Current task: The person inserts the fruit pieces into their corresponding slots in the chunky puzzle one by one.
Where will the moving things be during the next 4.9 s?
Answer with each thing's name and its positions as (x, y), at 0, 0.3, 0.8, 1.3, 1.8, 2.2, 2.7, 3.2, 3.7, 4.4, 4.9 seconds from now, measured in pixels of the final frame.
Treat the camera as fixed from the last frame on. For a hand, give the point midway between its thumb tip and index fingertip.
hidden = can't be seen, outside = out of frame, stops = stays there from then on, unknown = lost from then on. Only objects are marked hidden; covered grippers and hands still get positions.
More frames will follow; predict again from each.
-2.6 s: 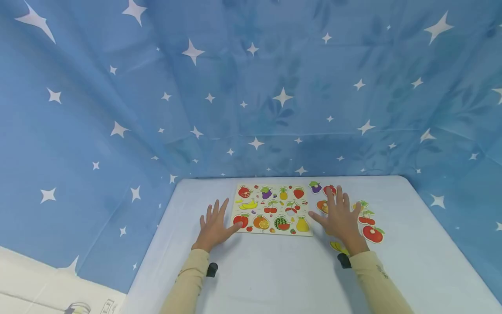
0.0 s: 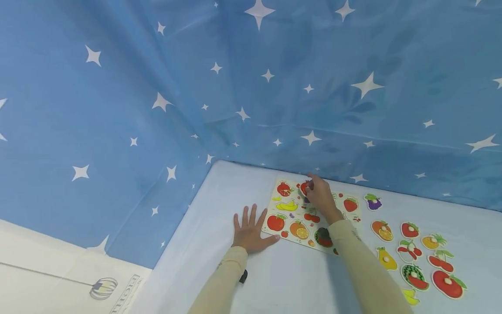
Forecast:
red pomegranate puzzle piece: (306, 188) (288, 188) (281, 188) stops
purple eggplant puzzle piece: (373, 202) (373, 202) (373, 202) (373, 202) (373, 202) (373, 201) (373, 199) (372, 199) (366, 194) (325, 191) (309, 193)
right hand: (311, 181) (293, 181) (285, 184) (284, 182) (318, 180) (355, 187) (376, 197) (378, 198) (372, 191) (333, 183) (315, 186)

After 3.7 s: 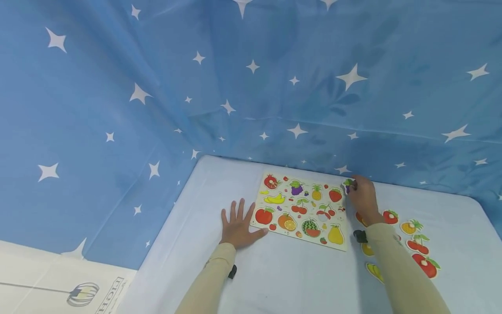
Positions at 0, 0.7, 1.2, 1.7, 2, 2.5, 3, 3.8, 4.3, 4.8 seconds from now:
purple eggplant puzzle piece: (350, 186) (311, 184) (296, 186) (294, 185) (295, 185) (298, 188) stops
right hand: (356, 183) (318, 176) (301, 179) (300, 181) (298, 181) (315, 183) (357, 194) (411, 214) (417, 219) (419, 218)

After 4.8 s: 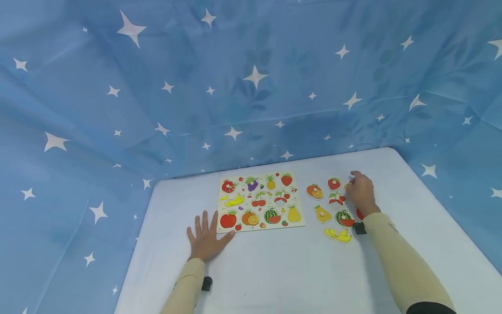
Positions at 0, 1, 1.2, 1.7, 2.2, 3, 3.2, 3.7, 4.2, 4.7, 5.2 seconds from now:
yellow pineapple puzzle piece: (348, 186) (313, 177) (300, 177) (277, 179) (270, 181) stops
right hand: (356, 179) (319, 170) (305, 169) (279, 172) (274, 173) (270, 174) (273, 174) (304, 172) (334, 174) (339, 177) (338, 176)

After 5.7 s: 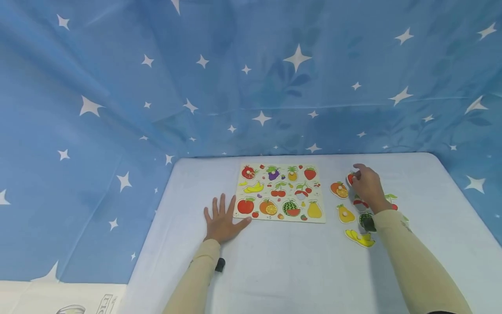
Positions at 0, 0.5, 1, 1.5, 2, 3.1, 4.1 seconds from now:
red strawberry puzzle piece: (352, 179) (335, 170) (319, 168) (308, 173) stops
right hand: (359, 173) (340, 165) (324, 162) (315, 165) (312, 165) (348, 176) (364, 218)

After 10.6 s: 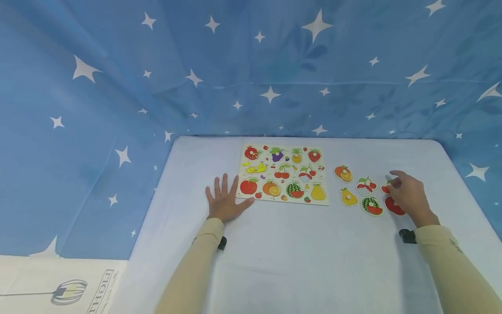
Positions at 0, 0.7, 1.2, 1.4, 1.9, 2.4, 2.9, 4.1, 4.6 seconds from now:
red cherries puzzle piece: (388, 187) (375, 177) (337, 168) (326, 165) (300, 162) (285, 168) (280, 170) stops
right hand: (394, 182) (380, 169) (342, 160) (329, 156) (303, 154) (286, 160) (281, 164) (350, 163) (374, 171)

